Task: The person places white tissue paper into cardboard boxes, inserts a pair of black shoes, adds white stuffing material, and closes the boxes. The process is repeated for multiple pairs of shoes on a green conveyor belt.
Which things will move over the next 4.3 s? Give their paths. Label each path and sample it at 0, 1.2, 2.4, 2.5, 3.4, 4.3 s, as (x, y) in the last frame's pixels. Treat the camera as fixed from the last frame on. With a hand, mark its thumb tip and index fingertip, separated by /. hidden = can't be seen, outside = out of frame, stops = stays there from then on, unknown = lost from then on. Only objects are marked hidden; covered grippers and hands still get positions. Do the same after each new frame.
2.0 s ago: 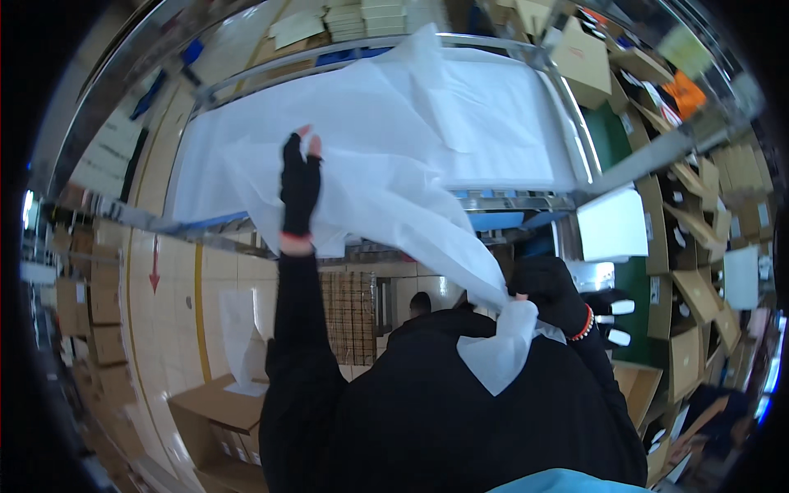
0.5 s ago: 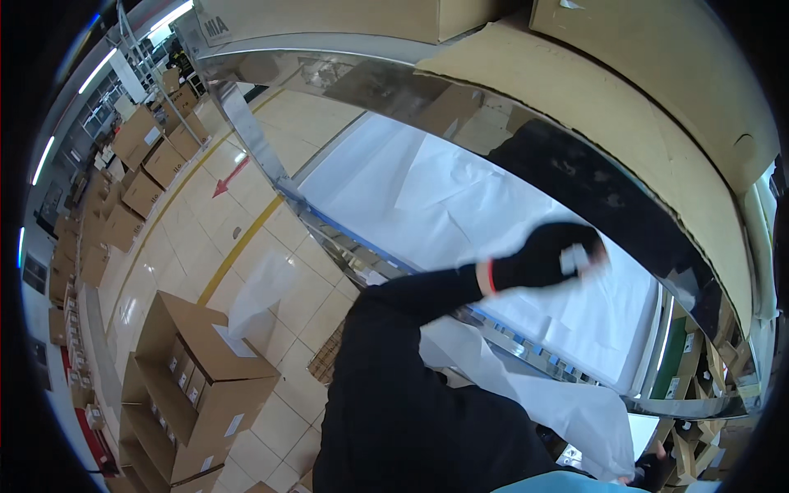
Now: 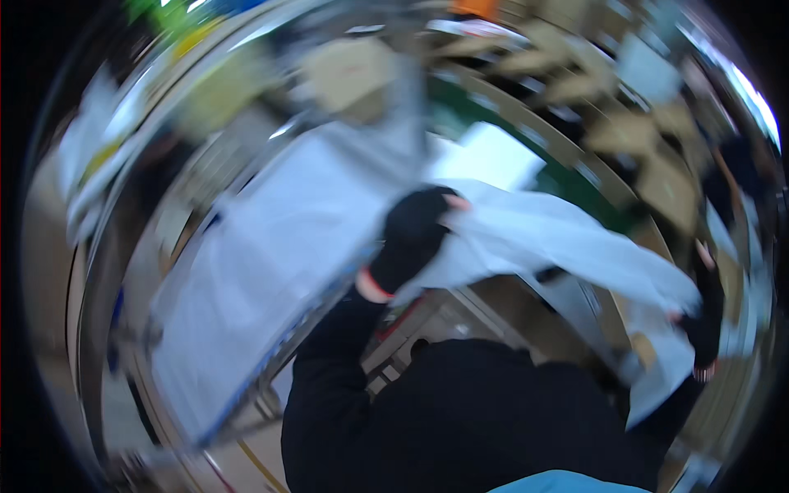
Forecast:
large white tissue paper sheet: (555, 240) (686, 404) (661, 331) (672, 325) (653, 320) (647, 316)
left hand: (442, 224)/(458, 209) (725, 342)/(730, 341) (642, 177)/(647, 179) (634, 164)/(638, 164) (600, 215)/(584, 205) (619, 303)/(626, 284)
right hand: (667, 301)/(683, 252) (667, 453)/(660, 452) outside (702, 467)/(707, 461) (713, 382)/(712, 394) (650, 342)/(670, 304)

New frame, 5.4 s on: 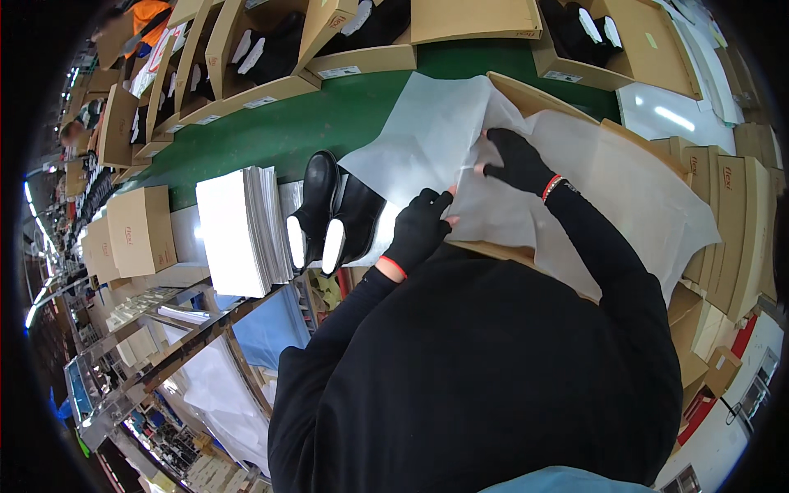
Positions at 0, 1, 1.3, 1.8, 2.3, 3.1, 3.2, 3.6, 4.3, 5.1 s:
large white tissue paper sheet: (536, 191) (545, 188) (562, 197) (586, 232) (589, 206) (582, 213) stops
black ankle boot: (313, 207) (314, 207) (267, 242) (417, 225) (531, 177) (505, 170) stops
left hand: (454, 223)/(452, 187) (313, 266)/(292, 247) (216, 237)/(227, 227) (323, 147)/(367, 153) (460, 222)/(455, 176) (453, 246)/(448, 206) (445, 245)/(436, 208) (419, 180)/(408, 146) (567, 294)/(576, 275) (569, 334)/(600, 278)
right hand: (482, 167)/(490, 132) (502, 223)/(503, 161) (478, 202)/(483, 155) (449, 215)/(430, 177) (556, 162)/(554, 156) (531, 206)/(524, 199) (554, 237)/(551, 223) (673, 360)/(677, 356) (626, 329)/(642, 315) (594, 334)/(619, 319)

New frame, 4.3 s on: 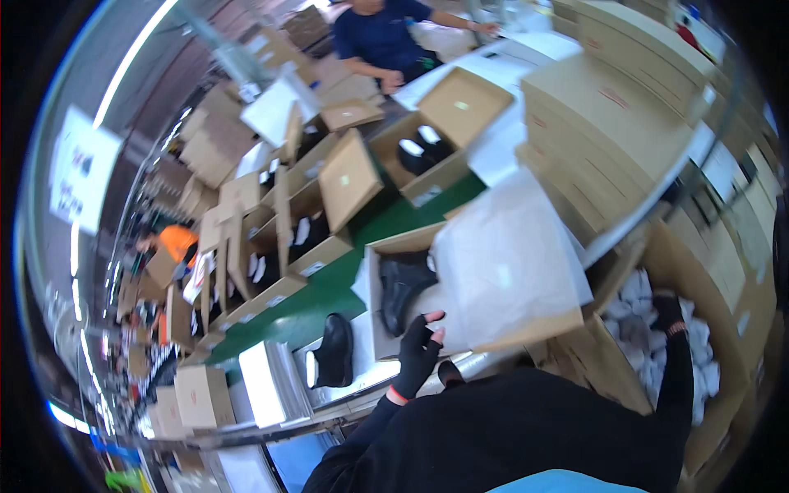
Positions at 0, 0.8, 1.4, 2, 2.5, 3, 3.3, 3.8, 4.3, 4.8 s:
large white tissue paper sheet: (481, 277) (481, 277) (481, 277) (481, 277) (458, 288) (454, 291) (476, 288) (494, 284) (507, 280) (507, 280)
white stuffing paper wad: hidden (435, 347) (365, 363) (395, 351) (384, 350) hidden hidden hidden hidden hidden
stiff white paper sheet: (263, 385) (263, 385) (263, 385) (263, 385) (263, 385) (263, 385) (263, 385) (263, 385) (270, 395) (321, 314)
left hand: (438, 335)/(436, 317) (436, 357)/(429, 304) (379, 375)/(393, 348) (393, 361)/(397, 344) (355, 326)/(340, 315) (421, 340)/(413, 325) (453, 360)/(452, 333) (264, 365)/(256, 362) (252, 394)/(244, 397) (298, 313)/(288, 298)
right hand: (648, 324)/(651, 297) (450, 343)/(455, 317) (383, 366)/(361, 337) (422, 305)/(393, 292) (413, 317)/(405, 289) (395, 310)/(388, 282) (422, 325)/(403, 299) (456, 303)/(438, 264) (442, 305)/(435, 280) (494, 275)/(499, 246)

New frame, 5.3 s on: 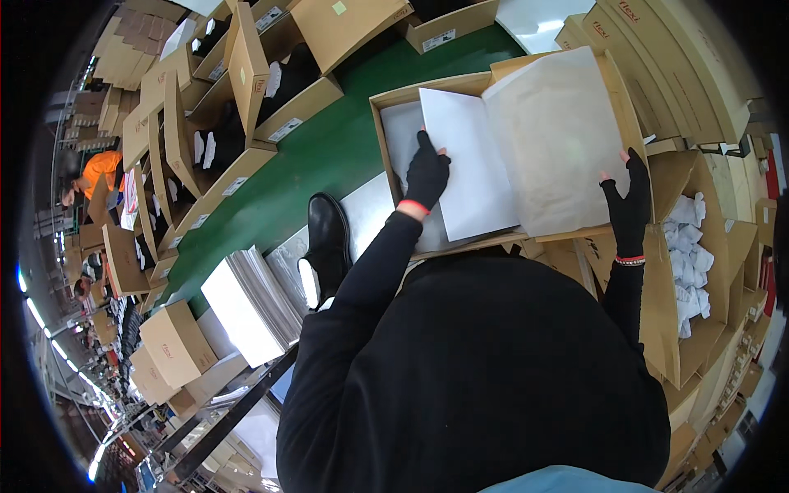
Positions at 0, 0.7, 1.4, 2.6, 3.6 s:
large white tissue paper sheet: (536, 148) (536, 148) (536, 148) (536, 148) (497, 158)
black ankle boot: (324, 250) (338, 225) (496, 183) (445, 196) (445, 196)
stiff white paper sheet: (469, 164) (458, 146) stops
white stuffing paper wad: hidden hidden hidden (707, 194) (441, 111)
left hand: (441, 156)/(415, 130) (331, 240)/(317, 214) (469, 189)/(459, 158) (370, 156)/(332, 124) (435, 119)/(436, 104)
right hand: (605, 176)/(626, 151) (618, 161)/(631, 140) (700, 196)/(713, 189) (718, 210)/(718, 203) (526, 193)/(524, 157)

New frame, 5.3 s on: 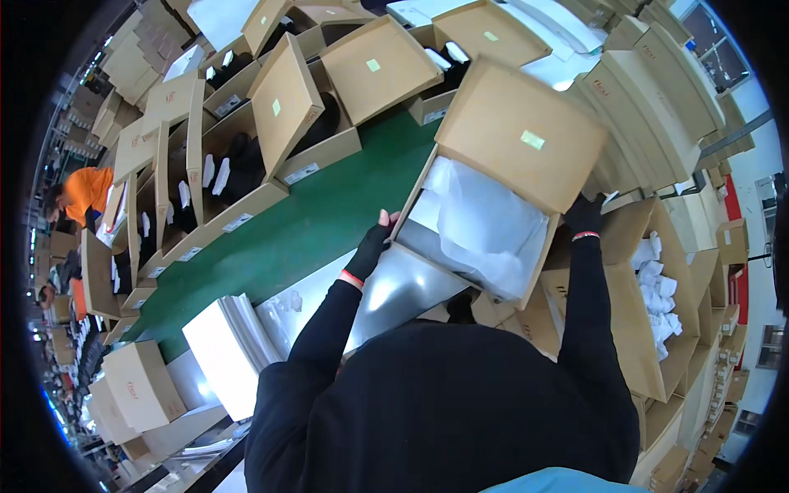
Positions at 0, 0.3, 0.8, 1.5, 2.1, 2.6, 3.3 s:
cardboard shoebox with hinged lid: (493, 191) (466, 237) (466, 227) (652, 84) (648, 76) stops
cardboard shoebox with hinged lid: (466, 59) (466, 59) (466, 59) (466, 59) (450, 54) (439, 61) (454, 199)
pair of black ankle boots: (446, 68) (446, 68) (446, 68) (446, 68) (446, 68) (427, 69) (412, 191)
left hand: (394, 216)/(392, 207) (398, 216)/(358, 193) (390, 249)/(383, 230) (447, 236)/(432, 203) (403, 260)/(394, 247) (371, 262)/(366, 258) (447, 212)/(407, 179)
right hand: (596, 187)/(575, 179) (525, 249)/(540, 231) (530, 271)/(517, 265) (707, 150)/(704, 145) (471, 102)/(463, 87) (444, 103)/(440, 103) (397, 267)/(388, 258)

